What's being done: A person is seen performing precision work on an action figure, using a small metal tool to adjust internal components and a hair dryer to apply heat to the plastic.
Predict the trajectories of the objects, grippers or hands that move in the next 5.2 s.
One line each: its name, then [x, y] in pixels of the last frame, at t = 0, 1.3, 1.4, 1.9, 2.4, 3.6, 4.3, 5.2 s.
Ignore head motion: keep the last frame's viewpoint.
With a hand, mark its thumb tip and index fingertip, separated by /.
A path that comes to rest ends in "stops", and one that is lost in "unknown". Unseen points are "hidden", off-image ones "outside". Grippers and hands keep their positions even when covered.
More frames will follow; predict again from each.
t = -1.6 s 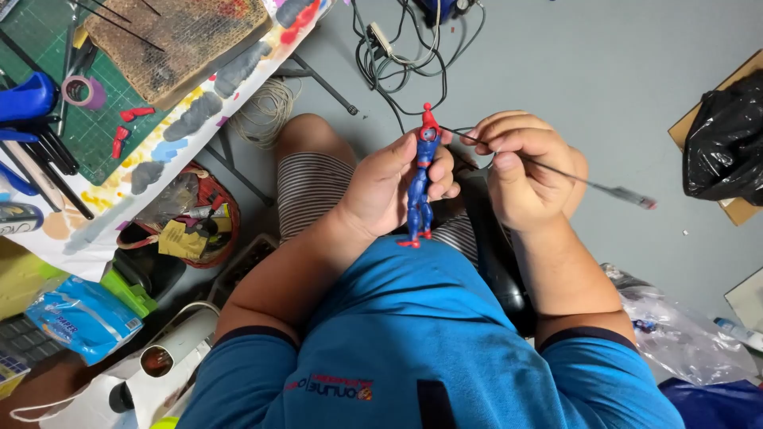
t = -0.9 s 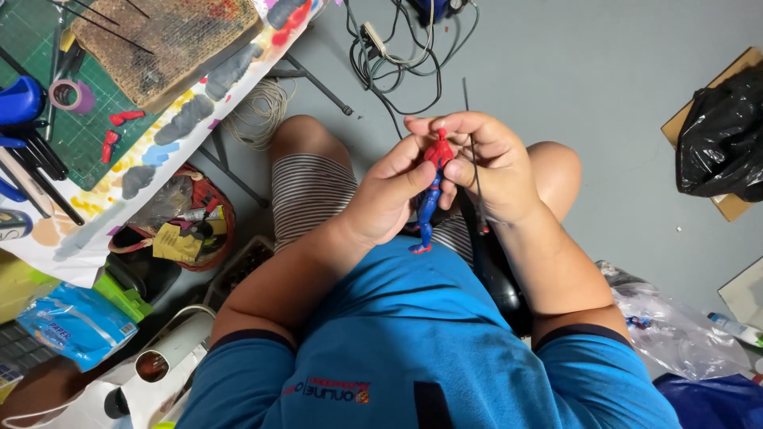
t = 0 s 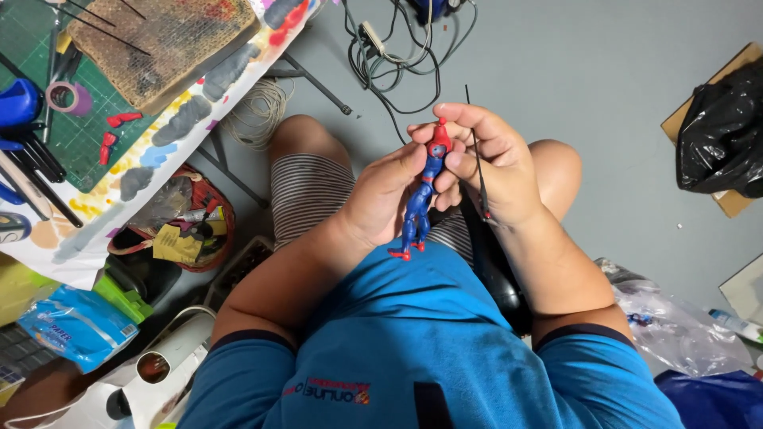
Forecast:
red and blue Spider-Man action figure: [427, 182] [439, 178] [439, 178] [442, 176] [434, 178] [438, 178] [442, 178] [443, 173]
thin black rod with metal clip: [477, 156] [464, 148] [463, 147] [474, 151] [572, 113] [576, 182] [553, 232] [563, 195]
left hand: [427, 144]/[450, 155] [429, 150]/[446, 133] [433, 153]/[450, 136] [441, 156]/[445, 146] [429, 147]/[461, 143] [431, 152]/[458, 137] [441, 150]/[465, 137] [442, 148]/[466, 132]
right hand: [448, 155]/[439, 112] [442, 158]/[440, 103] [441, 158]/[437, 102] [445, 156]/[439, 106] [545, 107]/[520, 80] [538, 177]/[502, 176] [468, 176]/[474, 179] [475, 156]/[477, 159]

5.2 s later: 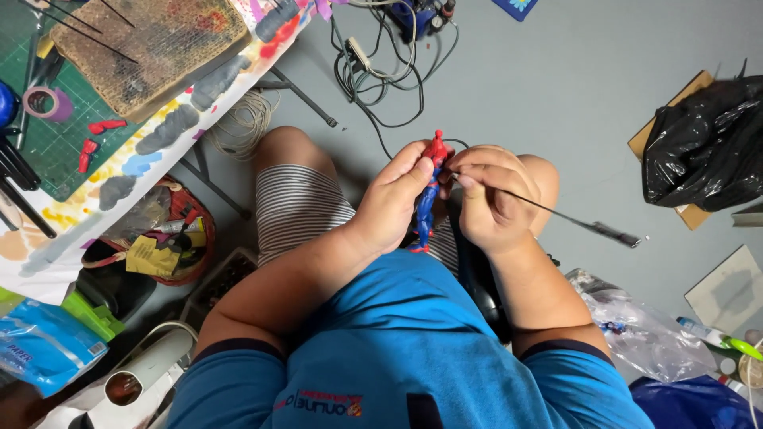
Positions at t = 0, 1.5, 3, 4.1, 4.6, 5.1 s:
red and blue Spider-Man action figure: [430, 186] [437, 187] [432, 184] [431, 185] [424, 183] [415, 176]
thin black rod with metal clip: [544, 207] [532, 248] [553, 177] [531, 227] [486, 239] [542, 175]
left hand: [429, 162]/[451, 148] [440, 164]/[462, 154] [429, 158]/[455, 146] [433, 158]/[453, 153] [422, 154]/[439, 150] [407, 146]/[436, 133]
right hand: [462, 171]/[463, 173] [455, 178]/[460, 183] [470, 166]/[470, 166] [453, 173]/[458, 176] [436, 175]/[439, 174] [471, 159]/[465, 157]

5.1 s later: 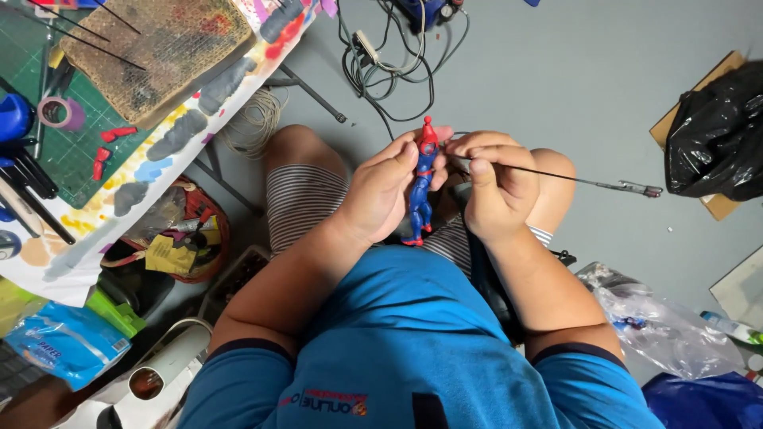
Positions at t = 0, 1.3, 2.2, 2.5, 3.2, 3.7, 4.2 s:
red and blue Spider-Man action figure: [423, 176] [441, 170] [439, 160] [443, 168] [443, 165] [442, 158] [442, 152]
thin black rod with metal clip: [556, 175] [485, 177] [477, 193] [481, 194] [483, 189] [482, 182] [480, 175]
left hand: [414, 146]/[444, 131] [443, 176]/[442, 150] [449, 177]/[438, 134] [450, 185]/[439, 145] [448, 182]/[439, 147] [443, 167]/[443, 133] [444, 158]/[447, 125]
right hand: [481, 159]/[475, 157] [452, 180]/[443, 135] [449, 165]/[459, 153] [446, 169]/[456, 160] [444, 165]/[457, 162] [451, 160]/[461, 152] [448, 152]/[459, 144]

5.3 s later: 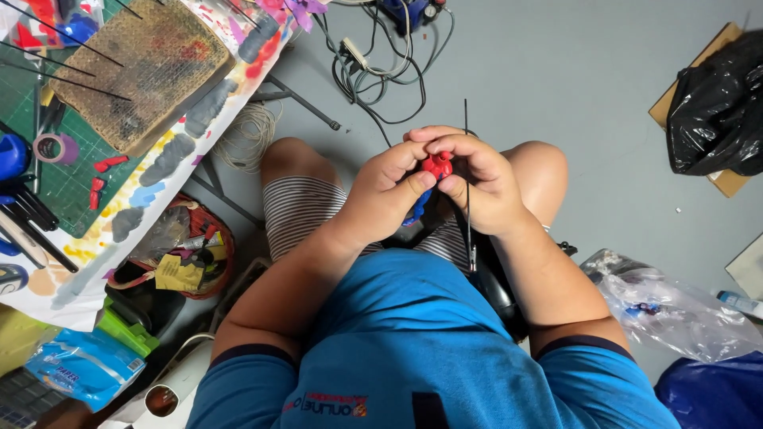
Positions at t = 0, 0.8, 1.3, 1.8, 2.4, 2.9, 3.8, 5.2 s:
red and blue Spider-Man action figure: [434, 172] [427, 180] [425, 180] [428, 181] [432, 178] [437, 170] [428, 181] [420, 188]
thin black rod with metal clip: [467, 187] [566, 181] [556, 191] [549, 190] [532, 230] [492, 260] [540, 201] [569, 214]
left hand: [434, 174]/[439, 163] [424, 148]/[456, 146] [422, 148]/[451, 144] [427, 150]/[453, 145] [444, 166]/[446, 143] [447, 176]/[446, 140] [433, 157]/[444, 146] [421, 158]/[458, 161]
right hand: [433, 182]/[428, 149] [540, 160]/[514, 149] [488, 169]/[468, 167] [484, 167]/[464, 168] [466, 190]/[454, 180] [448, 202]/[448, 190] [480, 173]/[467, 169] [513, 195]/[487, 190]

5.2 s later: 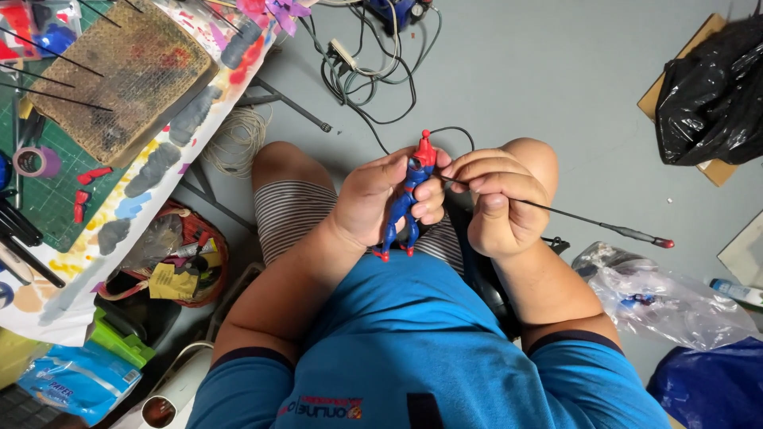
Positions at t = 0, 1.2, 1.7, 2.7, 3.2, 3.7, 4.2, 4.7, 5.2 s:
red and blue Spider-Man action figure: [408, 189] [422, 167] [429, 184] [429, 180] [429, 179] [427, 181] [427, 188] stops
thin black rod with metal clip: [554, 211] [496, 254] [530, 138] [548, 185] [545, 199] [539, 150] [550, 173] [490, 120] [479, 117]
left hand: [406, 159]/[445, 161] [427, 174]/[421, 140] [429, 178]/[439, 151] [434, 180]/[431, 148] [432, 178]/[428, 147] [435, 180]/[430, 150] [433, 183]/[431, 156] [428, 177]/[435, 159] [429, 172]/[433, 160]
right hand: [499, 194]/[474, 189] [440, 199]/[436, 189] [493, 147]/[474, 158] [485, 171]/[467, 172] [481, 178]/[465, 175] [491, 153]/[471, 160] [490, 164]/[465, 168] [477, 128]/[461, 143] [471, 123]/[457, 136]

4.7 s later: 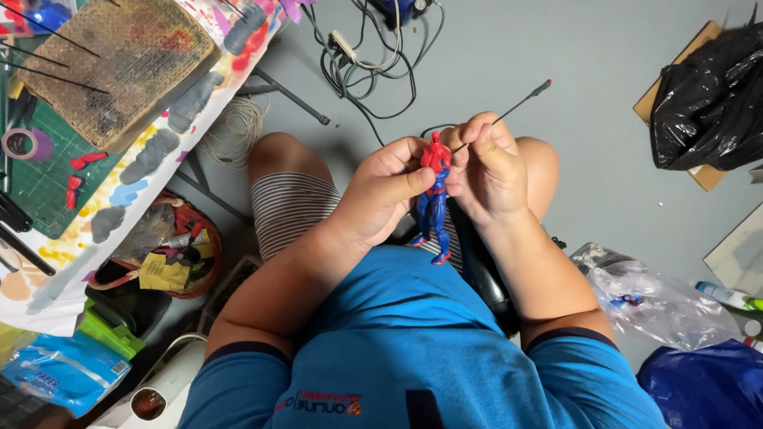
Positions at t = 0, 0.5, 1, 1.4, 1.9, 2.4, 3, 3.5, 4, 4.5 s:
thin black rod with metal clip: [501, 117] [489, 114] [515, 117] [542, 212] [557, 193] [509, 126] [518, 246] [505, 255] [523, 232] [525, 234]
left hand: [437, 172]/[445, 155] [439, 168]/[443, 155] [446, 173]/[440, 152] [443, 175]/[434, 141] [440, 181]/[440, 149] [438, 174]/[450, 158] [438, 171]/[439, 148] [428, 165]/[447, 145] [423, 151]/[448, 148] [423, 154]/[451, 151]
right hand: [488, 125]/[470, 139] [481, 119]/[466, 132] [497, 125]/[477, 135] [483, 180]/[470, 175] [501, 180]/[476, 174] [491, 130]/[473, 143] [459, 200]/[454, 189] [452, 207]/[449, 189] [465, 196]/[455, 181] [476, 201]/[464, 186]

